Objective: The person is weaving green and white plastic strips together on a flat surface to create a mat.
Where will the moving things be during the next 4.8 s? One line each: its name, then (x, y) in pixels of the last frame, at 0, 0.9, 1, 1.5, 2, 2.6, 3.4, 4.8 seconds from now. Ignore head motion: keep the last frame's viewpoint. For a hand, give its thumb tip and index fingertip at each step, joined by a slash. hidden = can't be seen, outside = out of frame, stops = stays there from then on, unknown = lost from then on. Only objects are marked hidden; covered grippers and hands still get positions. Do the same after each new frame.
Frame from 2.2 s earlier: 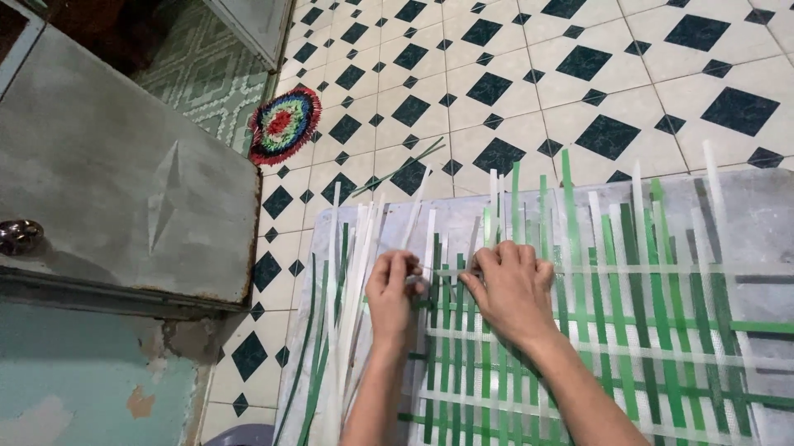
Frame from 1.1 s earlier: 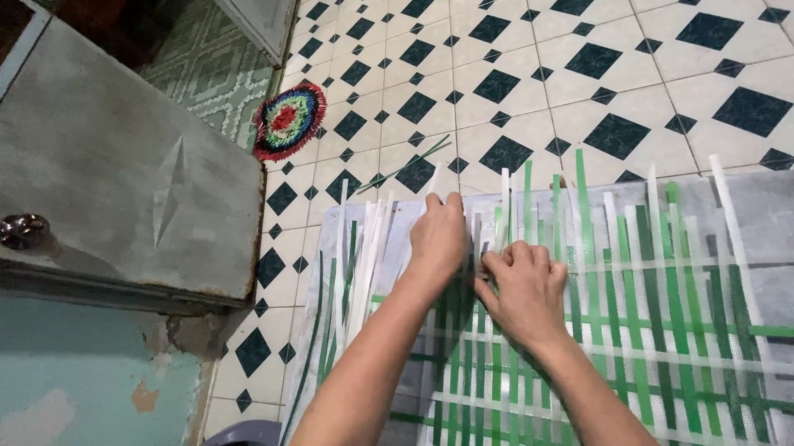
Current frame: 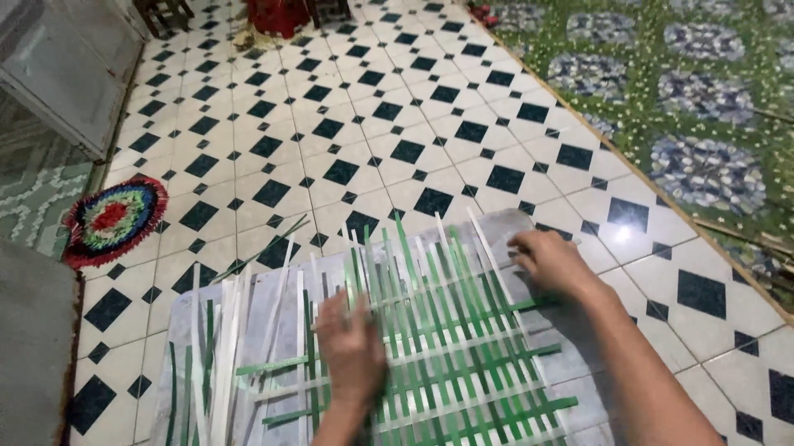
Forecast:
translucent white plastic strip: (434, 287) (434, 290) (434, 292) (432, 292) (433, 295) (439, 292) (429, 292) (460, 294)
left hand: (377, 317)/(363, 291) (499, 294)/(483, 269) (500, 296)/(484, 269) (503, 300)/(483, 274) (503, 303)/(478, 264) (443, 311)/(425, 293) (409, 391)/(369, 355) (337, 340)/(335, 317)
right hand: (513, 259)/(507, 251) (505, 258)/(515, 269) (506, 258)/(513, 272) (508, 261)/(510, 271) (512, 278)/(511, 281) (395, 303)/(393, 298) (336, 322)/(349, 319) (528, 286)/(527, 285)

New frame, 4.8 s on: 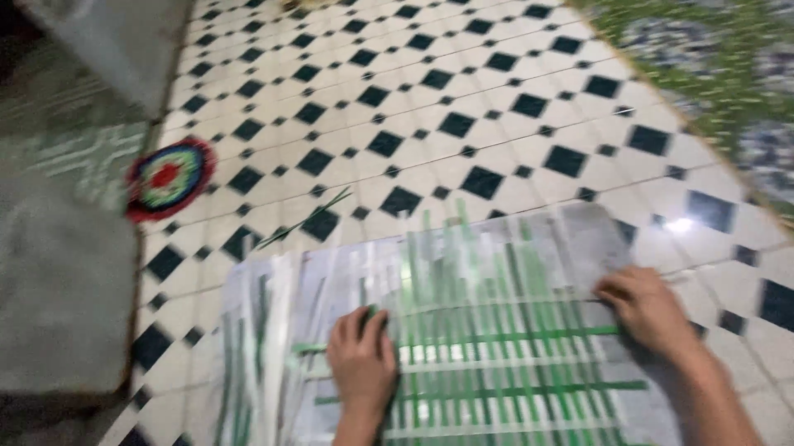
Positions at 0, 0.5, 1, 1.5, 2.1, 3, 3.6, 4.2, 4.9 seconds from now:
translucent white plastic strip: (521, 301) (505, 308) (495, 305) (511, 305) (522, 305) (520, 305) (513, 304) (498, 299) (500, 299)
left hand: (385, 338)/(385, 314) (356, 337)/(348, 311) (372, 331)/(364, 300) (383, 323)/(367, 305) (373, 319)/(376, 306) (372, 314)/(370, 296) (361, 324)/(350, 299) (368, 315)/(365, 319) (361, 295)/(365, 291)
right hand: (598, 297)/(597, 295) (426, 324)/(421, 309) (396, 321)/(400, 313) (401, 320)/(384, 300) (403, 318)/(393, 309) (408, 321)/(395, 304) (402, 320)/(399, 302) (385, 332)/(362, 305) (394, 338)/(393, 328)

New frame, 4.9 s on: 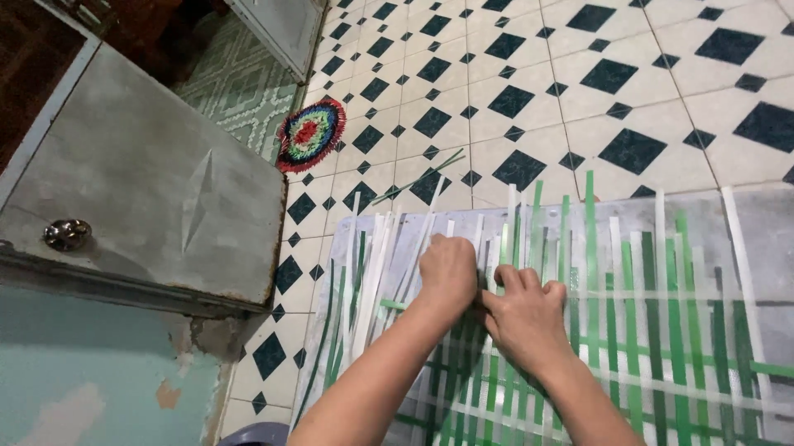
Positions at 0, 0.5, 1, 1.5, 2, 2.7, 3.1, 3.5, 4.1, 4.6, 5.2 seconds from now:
translucent white plastic strip: (620, 295) (646, 293) (627, 295) (618, 295) (624, 294) (625, 292) (635, 294) (628, 298) (647, 297) (618, 300) (574, 300)
left hand: (454, 261)/(459, 258) (460, 270)/(455, 261) (411, 273)/(425, 283) (444, 267)/(435, 281) (448, 281)/(440, 276) (435, 274)/(439, 276) (437, 293)/(440, 266) (495, 343)/(474, 296) (521, 360)/(489, 296) (569, 374)/(542, 304) (678, 340)/(669, 309)
right hand: (481, 311)/(482, 301) (484, 308)/(481, 294) (476, 310)/(469, 285) (475, 311)/(468, 287) (484, 307)/(480, 294) (484, 304)/(477, 291) (485, 298)/(478, 280) outside outside (787, 321)/(771, 320) (763, 306)/(779, 326)

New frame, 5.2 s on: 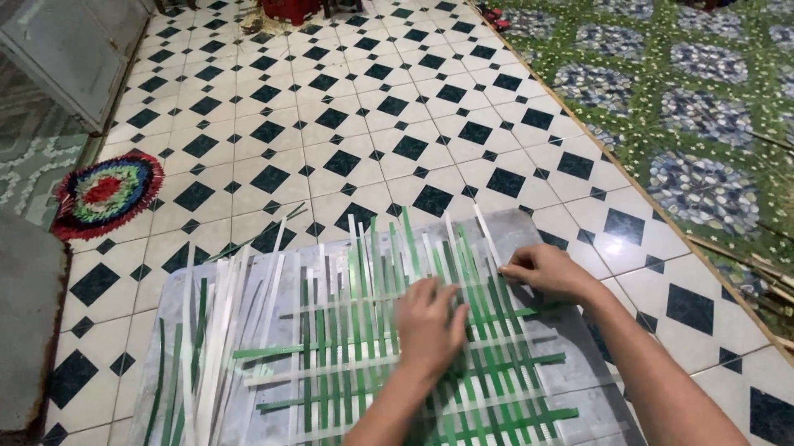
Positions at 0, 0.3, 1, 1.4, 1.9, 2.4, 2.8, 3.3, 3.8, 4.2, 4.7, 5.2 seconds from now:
translucent white plastic strip: (403, 296) (414, 295) (416, 293) (414, 292) (411, 292) (410, 292) (418, 289) (429, 285) (419, 291) (412, 295) (412, 302) (416, 294)
left hand: (466, 304)/(459, 285) (494, 289)/(484, 277) (503, 296)/(492, 274) (503, 298)/(489, 276) (501, 298)/(487, 274) (499, 296)/(486, 273) (493, 292)/(488, 279) (434, 313)/(409, 277) (427, 306)/(403, 289) (426, 308)/(401, 287) (426, 312)/(403, 300) (296, 317)/(298, 297)
right hand: (500, 270)/(510, 282) (501, 275)/(506, 276) (502, 273)/(506, 274) (495, 281)/(502, 276) (497, 284)/(504, 274) (500, 283)/(504, 271) (504, 290)/(509, 274) (504, 281)/(509, 286) (526, 281)/(525, 283) (522, 283)/(520, 283) (512, 282)/(512, 285) (499, 298)/(492, 274)

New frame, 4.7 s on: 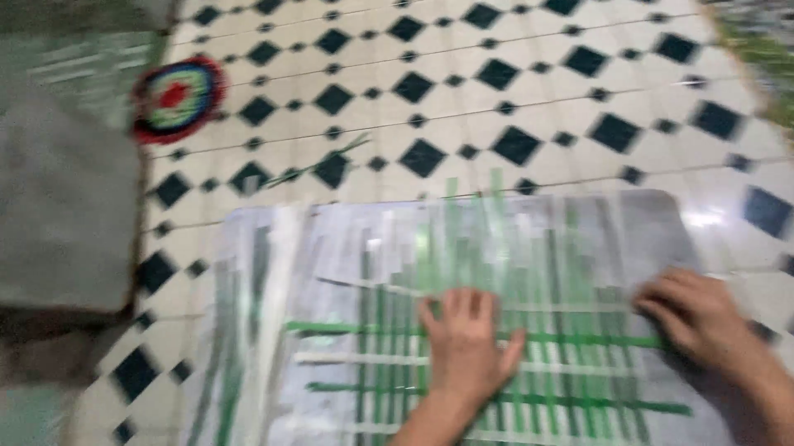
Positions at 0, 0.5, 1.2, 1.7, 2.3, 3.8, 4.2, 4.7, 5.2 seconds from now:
translucent white plastic strip: (496, 304) (507, 302) (505, 304) (488, 299) (485, 292) (501, 296) (502, 298) (489, 298) (498, 310)
left hand: (520, 333)/(491, 310) (356, 304)/(359, 281) (365, 290)/(368, 276) (324, 289)/(323, 272) (332, 273)/(328, 264) (420, 314)/(419, 294) (468, 319)/(445, 302) (467, 311)/(447, 295) (467, 310)/(445, 311)
right hand: (640, 303)/(637, 306) (619, 324)/(616, 290) (385, 320)/(380, 289) (376, 328)/(365, 305) (373, 334)/(362, 315) (544, 275)/(542, 271) (533, 317)/(544, 309) (535, 315)/(553, 302) (549, 315)/(554, 317)

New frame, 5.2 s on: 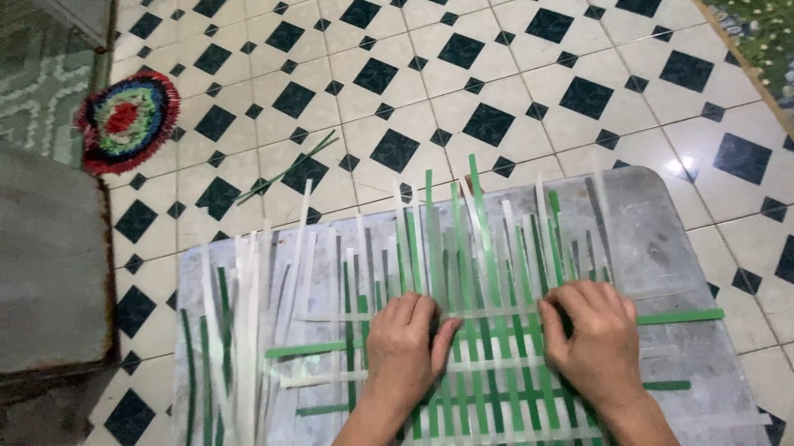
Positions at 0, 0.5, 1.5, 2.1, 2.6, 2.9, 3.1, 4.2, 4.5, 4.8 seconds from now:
translucent white plastic strip: (490, 311) (495, 306) (484, 311) (486, 305) (475, 313) (477, 312) (473, 311) (486, 307) (488, 306) (480, 317)
green and white woven mat: (490, 365) (490, 365) (490, 365) (490, 365) (490, 365) (490, 365) (490, 365) (490, 365) (492, 365) outside
left hand: (457, 316)/(433, 321) (417, 329)/(401, 320) (408, 326)/(391, 326) (472, 356)/(449, 303) (462, 356)/(442, 317) (430, 332)/(403, 314) (424, 329)/(392, 325) (425, 332)/(392, 317) (424, 331)/(392, 321) (423, 338)/(387, 322)
right hand: (543, 308)/(549, 309) (606, 303)/(606, 289) (584, 307)/(594, 303) (503, 339)/(514, 301) (510, 341)/(526, 304) (511, 343)/(523, 306) (507, 343)/(517, 307) (542, 320)/(579, 295) (541, 320)/(578, 302) (545, 316)/(582, 291)

